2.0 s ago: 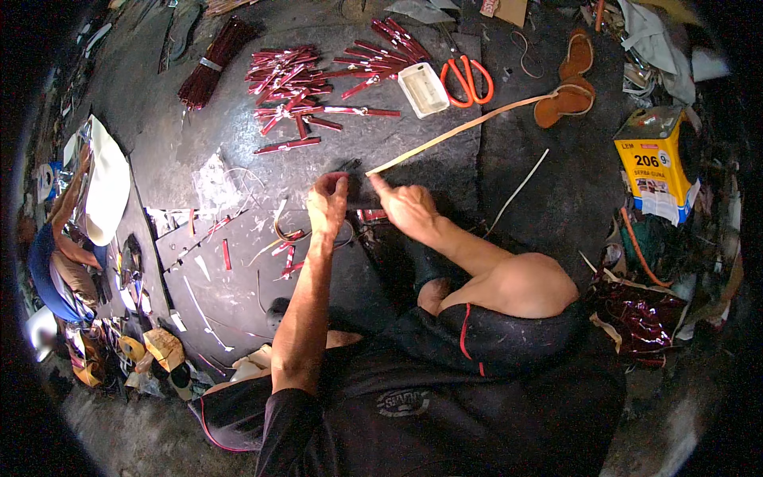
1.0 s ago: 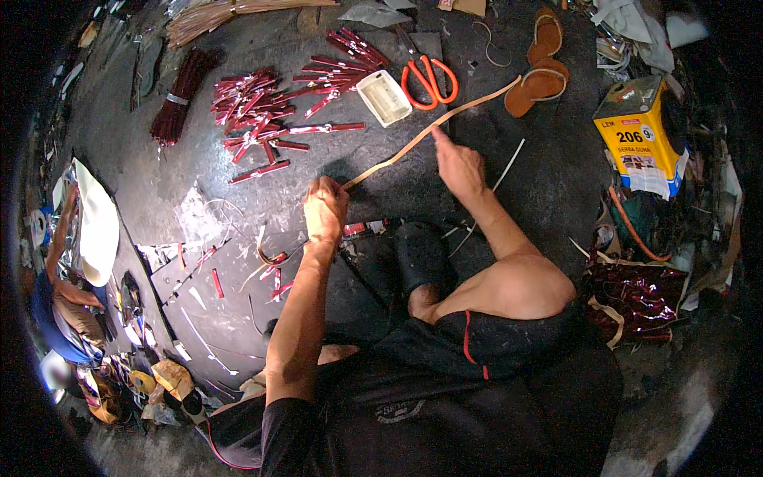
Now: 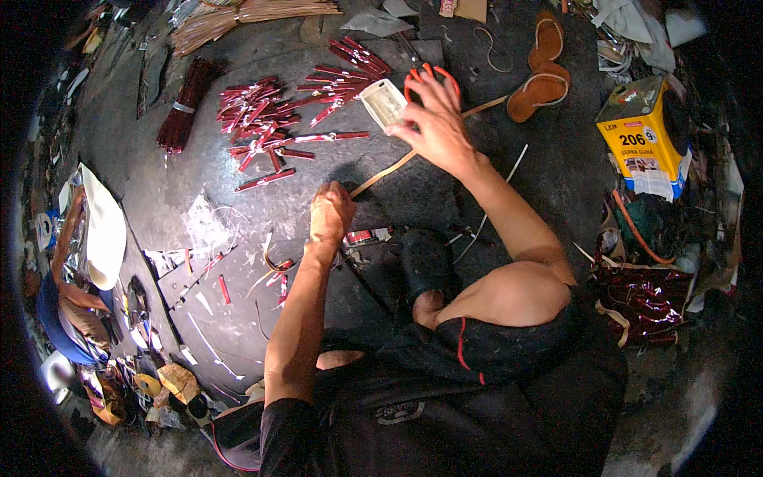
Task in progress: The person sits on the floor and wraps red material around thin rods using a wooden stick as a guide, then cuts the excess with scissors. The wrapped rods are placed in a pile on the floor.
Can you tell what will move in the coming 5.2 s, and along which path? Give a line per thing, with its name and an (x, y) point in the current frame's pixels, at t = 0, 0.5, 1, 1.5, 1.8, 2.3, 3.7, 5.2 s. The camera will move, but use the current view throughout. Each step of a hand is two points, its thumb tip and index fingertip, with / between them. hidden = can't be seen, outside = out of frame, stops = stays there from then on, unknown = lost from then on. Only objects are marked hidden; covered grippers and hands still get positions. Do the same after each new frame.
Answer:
long tan strip: (409, 156) (424, 146) (419, 145) (398, 161) (397, 162) (392, 163) (364, 184) (346, 220)
left hand: (347, 197)/(342, 193) (335, 219)/(332, 204) (323, 223)/(327, 210) (293, 238)/(303, 224) (291, 235)/(301, 222) (286, 239)/(295, 226) (247, 253)/(255, 240) (222, 308)/(244, 281)
right hand: (391, 133)/(410, 120) (439, 159)/(432, 137) (425, 167)/(423, 145) (435, 164)/(434, 140) (403, 141)/(417, 102) (376, 141)/(395, 119) (469, 120)/(471, 108) (407, 199)/(389, 166)

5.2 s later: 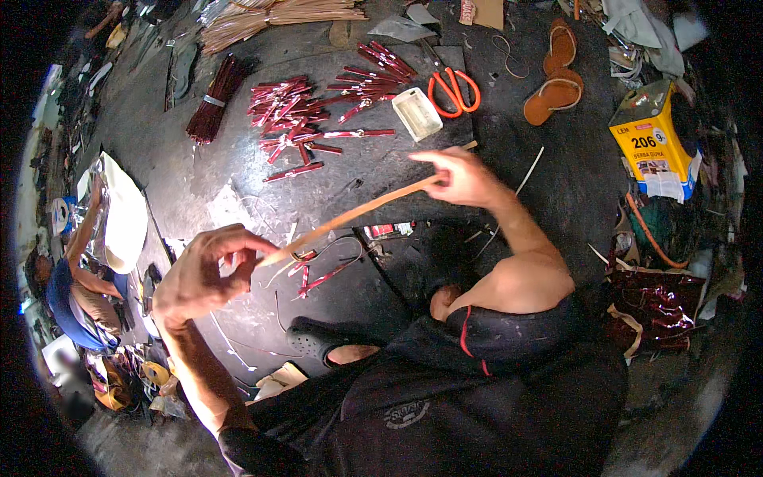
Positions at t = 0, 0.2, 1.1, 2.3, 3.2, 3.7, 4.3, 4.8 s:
long tan strip: (372, 204) (419, 191) (485, 188) stops
brown cardboard piece: (484, 12) (484, 12) (484, 12) outside (105, 77) (49, 256) (63, 204) outside
left hand: (247, 278)/(272, 252) (300, 240)/(311, 219) (242, 239)/(243, 217) (241, 298)/(233, 284) (120, 67)/(169, 37) (46, 269)/(59, 220) (45, 248)/(67, 187) (109, 165)/(132, 194)
right hand: (429, 189)/(413, 157) (515, 183)/(510, 142) (504, 143)/(505, 131) (484, 16)/(509, 10) (190, 32)/(160, 11) (99, 247)/(66, 248) (113, 207)/(94, 197) outside

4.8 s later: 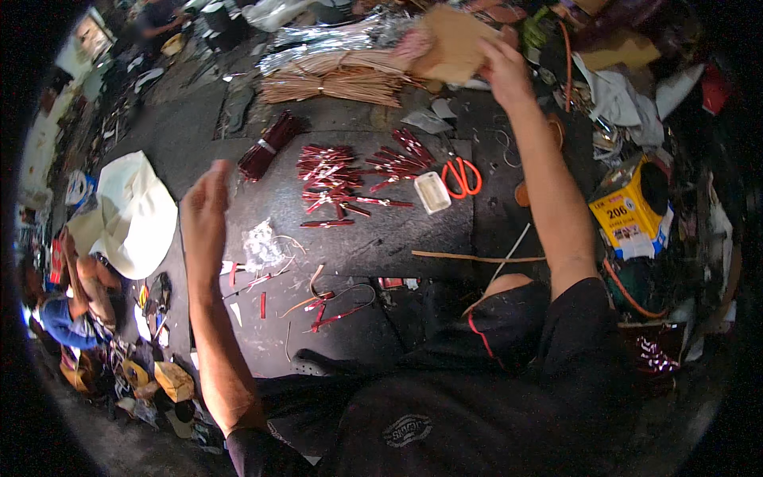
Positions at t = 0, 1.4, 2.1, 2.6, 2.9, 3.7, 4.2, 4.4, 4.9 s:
long tan strip: (489, 259) (489, 259) (489, 259) (483, 261) (485, 266) (425, 232) (415, 243) (418, 240) (415, 253)
brown cardboard piece: (451, 45) (526, 132) stops
left hand: (221, 163)/(227, 194) (148, 193)/(159, 168) (211, 260)/(208, 228) (267, 278)/(269, 261) (269, 275)/(271, 256) (398, 195)/(399, 186) (398, 213)/(396, 212) (411, 220)/(411, 215) (409, 250)/(414, 236)
right hand: (481, 40)/(474, 37) (130, 248)/(121, 165) (536, 168)/(533, 162) (544, 256)/(545, 264) (558, 250)/(559, 258) (421, 201)/(419, 201) (412, 195)/(387, 215) (420, 202)/(398, 224) (422, 240)/(404, 244)

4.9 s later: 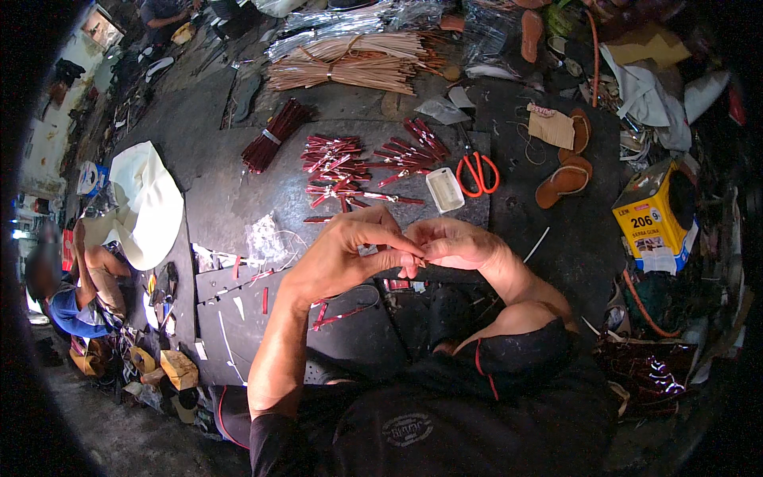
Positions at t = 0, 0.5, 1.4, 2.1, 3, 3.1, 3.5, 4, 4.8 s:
long tan strip: (422, 260) (443, 238) (446, 242) (446, 244) (444, 242) (441, 243) (423, 245) (401, 257) (414, 258)
short glossy red strap: hidden hidden hidden hidden (405, 139) (375, 137) (362, 195) (350, 227) (370, 232)
left hand: (410, 266)/(417, 249) (395, 158)/(388, 147) (426, 130)/(416, 118) (385, 142)/(376, 131) (391, 143)/(391, 137) (380, 145)/(378, 142) (334, 191)/(334, 181) (336, 231)/(342, 217) (344, 231)/(356, 224)
right hand: (428, 250)/(407, 254) (488, 236)/(483, 238) (483, 225)/(474, 228) (477, 204)/(468, 204) (485, 203)/(477, 205) (474, 203)/(467, 202) (410, 193)/(406, 195) (378, 240)/(376, 238) (417, 229)/(413, 224)

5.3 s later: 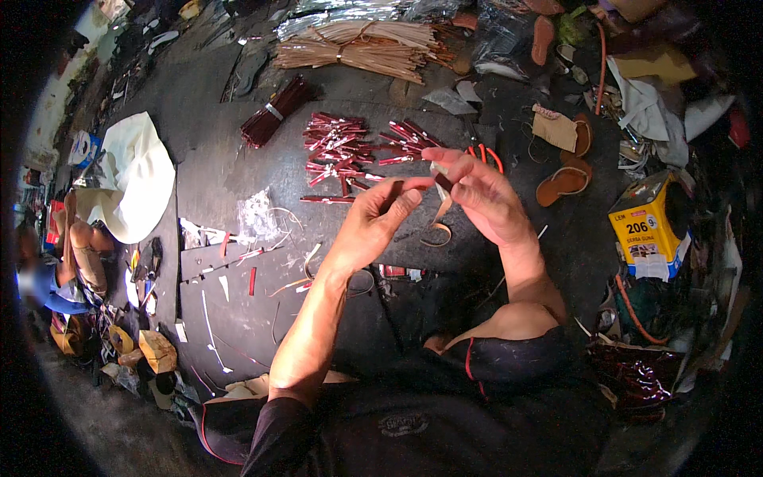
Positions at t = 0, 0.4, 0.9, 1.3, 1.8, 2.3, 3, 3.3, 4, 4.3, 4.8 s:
long tan strip: (440, 224) (465, 218) (473, 220) (501, 211) (435, 233) (412, 240) stops
short glossy red strap: (399, 181) (425, 189) (436, 203) (393, 247) (331, 242) (312, 227) (306, 219) stops
left hand: (416, 194)/(427, 191) (452, 198)/(454, 195) (454, 212)/(450, 201) (415, 263)/(416, 257) (339, 243)/(340, 239) (288, 210)/(293, 207) (259, 153)/(261, 145) (167, 146)/(212, 115) (196, 185)/(235, 171) (223, 177)/(276, 158) (239, 172)/(319, 164)
right hand: (458, 191)/(450, 184) (477, 176)/(455, 167) (474, 187)/(470, 177) (568, 172)/(559, 166) (513, 212)/(514, 210) (527, 214)/(540, 209) (502, 32)/(484, 16) (199, 164)/(205, 119) (336, 103)/(343, 112) (228, 216)/(233, 154) (317, 122)/(326, 95)

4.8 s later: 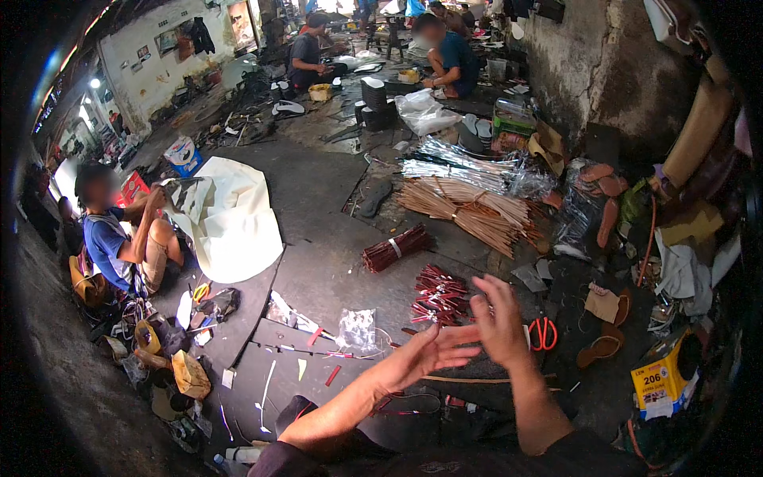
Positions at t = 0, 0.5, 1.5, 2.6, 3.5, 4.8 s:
left hand: (433, 325)/(471, 331) (454, 365)/(464, 375) (450, 378)/(459, 371) (449, 368)/(453, 365) (439, 352)/(429, 365) (445, 371)/(441, 373)
right hand: (477, 304)/(482, 285) (445, 381)/(444, 342) (453, 374)/(464, 335) (456, 365)/(465, 335) (455, 363)/(467, 334) (453, 370)/(460, 336)

